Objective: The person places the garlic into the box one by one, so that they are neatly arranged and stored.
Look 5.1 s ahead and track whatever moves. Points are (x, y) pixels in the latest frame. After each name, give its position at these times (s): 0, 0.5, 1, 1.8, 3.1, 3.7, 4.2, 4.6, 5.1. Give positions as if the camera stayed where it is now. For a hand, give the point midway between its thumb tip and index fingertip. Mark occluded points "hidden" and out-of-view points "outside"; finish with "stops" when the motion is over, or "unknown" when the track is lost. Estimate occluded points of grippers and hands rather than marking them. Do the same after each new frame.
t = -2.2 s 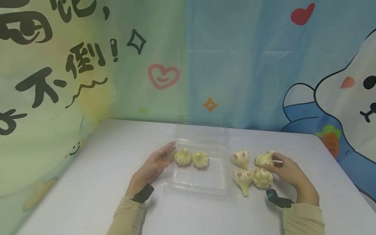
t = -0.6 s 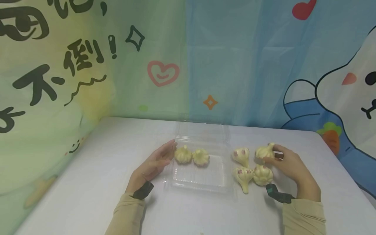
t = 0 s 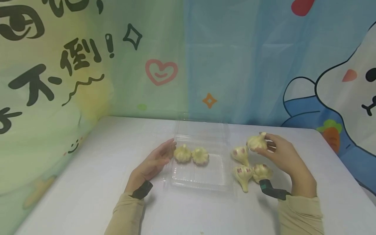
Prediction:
pale garlic bulb: (257, 143) (240, 140) (226, 144) (220, 148) (218, 153) (217, 155) stops
right hand: (260, 141) (244, 138) (231, 142) (224, 146) (221, 150) stops

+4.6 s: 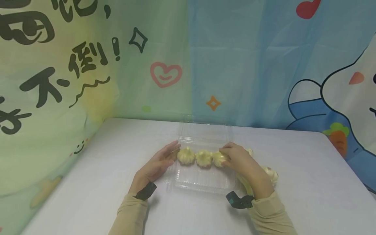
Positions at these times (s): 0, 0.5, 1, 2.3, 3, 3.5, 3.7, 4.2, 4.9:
right hand: (224, 155) (225, 155) (226, 156) (237, 135) (258, 127) (260, 141) (270, 147) (275, 159) (269, 162)

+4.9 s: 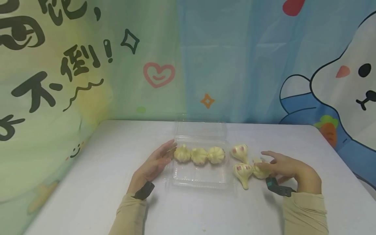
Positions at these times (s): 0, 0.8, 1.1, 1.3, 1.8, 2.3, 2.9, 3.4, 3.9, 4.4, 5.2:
pale garlic bulb: (261, 169) (263, 156) (262, 157) (262, 157) (263, 160) (263, 160) (262, 160) (262, 159) (262, 157) (261, 154) (260, 149)
right hand: (262, 156) (263, 155) (262, 155) (262, 155) (265, 158) (266, 158) (266, 158) (266, 158) (265, 156) (266, 153) (264, 148)

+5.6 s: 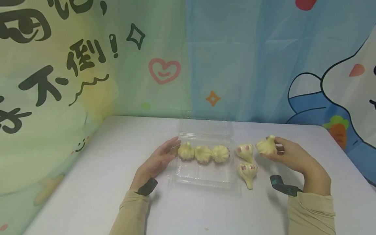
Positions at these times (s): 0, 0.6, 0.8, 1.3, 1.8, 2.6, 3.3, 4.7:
pale garlic bulb: (267, 148) (260, 145) (258, 145) (252, 145) (245, 145) (235, 146) (222, 151) (206, 160)
right hand: (269, 146) (263, 144) (260, 143) (255, 144) (248, 143) (238, 144) (227, 149) (211, 159)

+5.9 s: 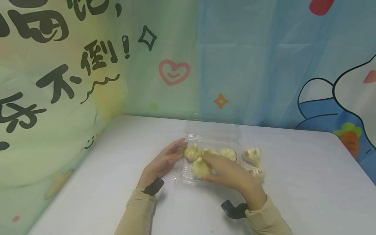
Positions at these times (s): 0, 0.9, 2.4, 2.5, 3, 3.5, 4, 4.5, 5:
pale garlic bulb: (201, 168) (197, 169) (192, 170) stops
right hand: (206, 165) (201, 166) (199, 168) (198, 168) (197, 167) (197, 167) (199, 166) (212, 154) (245, 140)

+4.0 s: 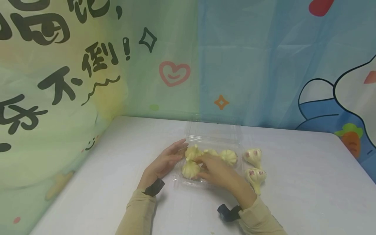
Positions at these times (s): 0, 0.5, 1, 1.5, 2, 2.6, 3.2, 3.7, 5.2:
garlic bulb with purple marks: (253, 157) (253, 157) (253, 157) (253, 157) (253, 157) (253, 157) (258, 155) (258, 156) (262, 153)
right hand: (200, 167) (213, 155) (246, 141) (258, 146) (257, 152) (255, 152) (258, 149) (258, 148) (262, 150)

